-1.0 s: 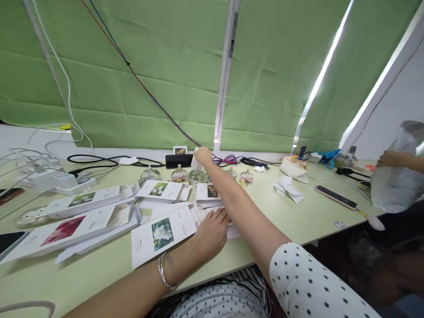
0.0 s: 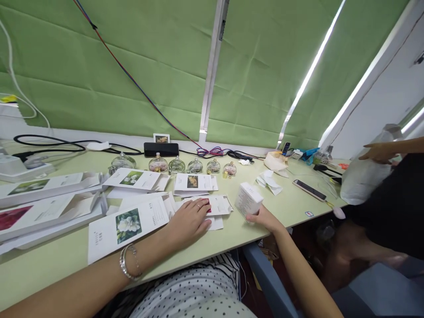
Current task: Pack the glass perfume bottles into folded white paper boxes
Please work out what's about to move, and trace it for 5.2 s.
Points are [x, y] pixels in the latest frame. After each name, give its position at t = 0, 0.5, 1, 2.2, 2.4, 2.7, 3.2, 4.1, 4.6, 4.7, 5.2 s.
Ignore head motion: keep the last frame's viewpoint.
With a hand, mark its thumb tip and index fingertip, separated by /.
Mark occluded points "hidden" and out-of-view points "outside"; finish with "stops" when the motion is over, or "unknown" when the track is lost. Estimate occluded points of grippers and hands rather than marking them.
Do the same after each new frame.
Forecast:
white perfume box with white flower picture: [248, 201] [229, 195] [209, 204] [215, 207] [214, 207] [216, 207] [218, 205] [218, 209] [213, 218] [213, 218] [214, 210]
left hand: [209, 220]/[210, 209] [209, 217]/[208, 197] [212, 214]/[203, 184] [199, 210]/[206, 212] [198, 205]/[206, 207] [198, 210]/[207, 212] [200, 208]/[209, 205] [199, 213]/[213, 216] [199, 217]/[207, 217] [198, 217]/[208, 214] [202, 208]/[203, 207]
right hand: [243, 217]/[244, 192] [216, 216]/[226, 183] [206, 231]/[211, 189] [205, 230]/[213, 190] [206, 230]/[214, 190] [207, 227]/[219, 189] [214, 217]/[227, 187] [210, 228]/[221, 191] [209, 236]/[213, 197] [210, 233]/[215, 196] [215, 222]/[220, 192]

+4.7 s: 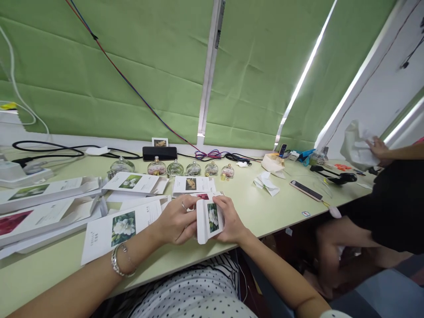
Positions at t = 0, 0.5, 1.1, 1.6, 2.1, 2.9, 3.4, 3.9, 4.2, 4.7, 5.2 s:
white perfume box with white flower picture: [211, 219] [212, 211] [216, 207] [235, 191] [247, 193] [245, 193] [245, 193] [245, 193] [245, 193] [234, 199] [212, 213]
small clear bottle cap: hidden hidden hidden [203, 209] [205, 208] [263, 167] hidden hidden hidden hidden [239, 177]
left hand: [196, 218]/[206, 214] [201, 209]/[202, 209] [197, 209]/[199, 204] [197, 212]/[200, 207] [199, 211]/[203, 206] [204, 219]/[215, 207] [204, 221]/[215, 211] [204, 220]/[215, 213] [198, 209]/[210, 204] [202, 210]/[210, 201] [197, 217]/[203, 217]
right hand: [208, 234]/[213, 198] [213, 223]/[218, 193] [219, 223]/[218, 193] [230, 206]/[239, 185] [246, 196]/[258, 184] [258, 169]/[259, 164] unknown

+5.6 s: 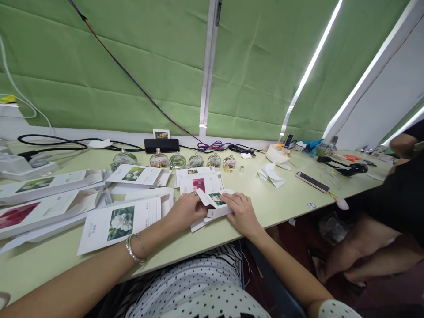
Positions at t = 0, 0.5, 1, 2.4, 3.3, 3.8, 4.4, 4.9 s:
white perfume box with white flower picture: [218, 202] [242, 192] [260, 152] [240, 183] [240, 183] [240, 183] [274, 153] [249, 157]
left hand: [205, 208]/[207, 209] [204, 199]/[203, 200] [206, 197]/[206, 197] [209, 203]/[211, 201] [210, 210]/[220, 201] [211, 213]/[216, 214] [207, 210]/[218, 210] [206, 209]/[217, 210]
right hand: [230, 210]/[220, 197] [257, 199]/[251, 185] [258, 160]/[262, 156] [244, 193]/[247, 182] [268, 162]/[265, 159] [249, 164]/[249, 163] [275, 155]/[280, 148] [252, 152]/[254, 150]

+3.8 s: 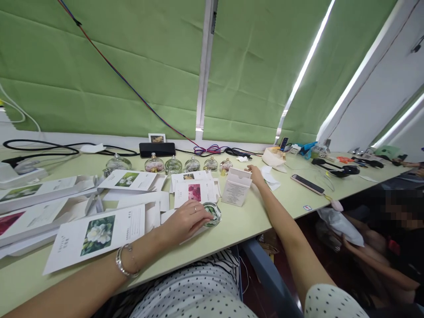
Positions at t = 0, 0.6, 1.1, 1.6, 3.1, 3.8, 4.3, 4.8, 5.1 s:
white perfume box with white flower picture: [237, 187] [270, 157] [246, 160] [242, 159] [242, 158] [242, 158] [241, 158] [241, 168] [230, 185]
left hand: [207, 218]/[213, 219] [203, 215]/[215, 215] [203, 214]/[214, 214] [203, 214]/[214, 214] [204, 216]/[215, 216] [204, 217]/[215, 217] [203, 216]/[214, 216] [206, 218]/[212, 216] [205, 214]/[214, 208]
right hand: [246, 167]/[246, 166] [271, 158]/[276, 151] [249, 155]/[250, 154] [243, 162]/[245, 160] [241, 172]/[242, 172] [241, 171]/[243, 169] [243, 162]/[248, 158] [247, 172]/[246, 160] [244, 189]/[239, 175]

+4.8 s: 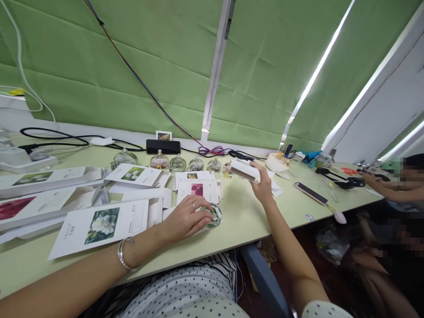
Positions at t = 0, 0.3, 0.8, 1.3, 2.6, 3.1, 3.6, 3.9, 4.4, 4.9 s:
white perfume box with white flower picture: [245, 170] [233, 187] [236, 190] [220, 204] [251, 204] [247, 200] [272, 176] [249, 171] [225, 179] [220, 181]
plain white cardboard box insert: hidden hidden hidden hidden [216, 203] [215, 198] [204, 184] [197, 171] [192, 167] [188, 171]
left hand: [208, 218]/[214, 216] [207, 214]/[216, 208] [210, 217]/[214, 198] [203, 208]/[206, 208] [195, 197]/[191, 198] [201, 204]/[195, 193] [188, 195]/[195, 197] [201, 198]/[202, 182] [201, 198]/[197, 180] [198, 197]/[195, 187]
right hand: [250, 176]/[251, 163] [247, 192]/[242, 178] [239, 199]/[241, 188] [237, 206]/[232, 194] [232, 215]/[226, 207] [240, 207]/[238, 199] [280, 187]/[267, 170] [241, 189]/[238, 169] [230, 186]/[221, 175] [216, 191]/[215, 182]

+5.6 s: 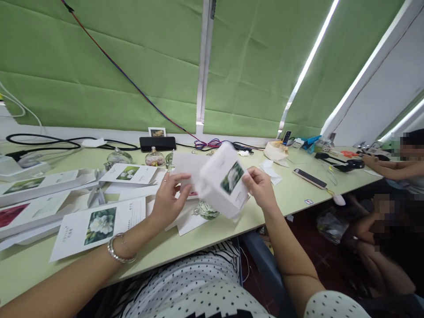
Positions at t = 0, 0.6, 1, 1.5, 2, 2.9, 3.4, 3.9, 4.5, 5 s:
white perfume box with white flower picture: [227, 180] [237, 180] [251, 184] [249, 189] [245, 185] [244, 181] stops
round greenish glass perfume bottle: [208, 210] [208, 210] [208, 210] [214, 206] [214, 207] [209, 211] [226, 212] [258, 160] [248, 160] [241, 159]
plain white cardboard box insert: [187, 168] [244, 202] [260, 202] [261, 207] [240, 195] [249, 193] stops
left hand: [190, 186]/[190, 179] [197, 201]/[196, 189] [199, 210]/[209, 204] [201, 212]/[211, 209] [199, 207]/[210, 209] [192, 201]/[199, 197] [200, 208]/[199, 210] [207, 214]/[203, 186] [205, 217]/[203, 191] [205, 226]/[212, 227]
right hand: [243, 173]/[241, 177] [249, 172]/[254, 170] [260, 177]/[258, 179] [247, 201]/[252, 185] [252, 202]/[242, 186] [204, 243]/[201, 206] [232, 218]/[223, 202] [259, 165]/[258, 153] unknown

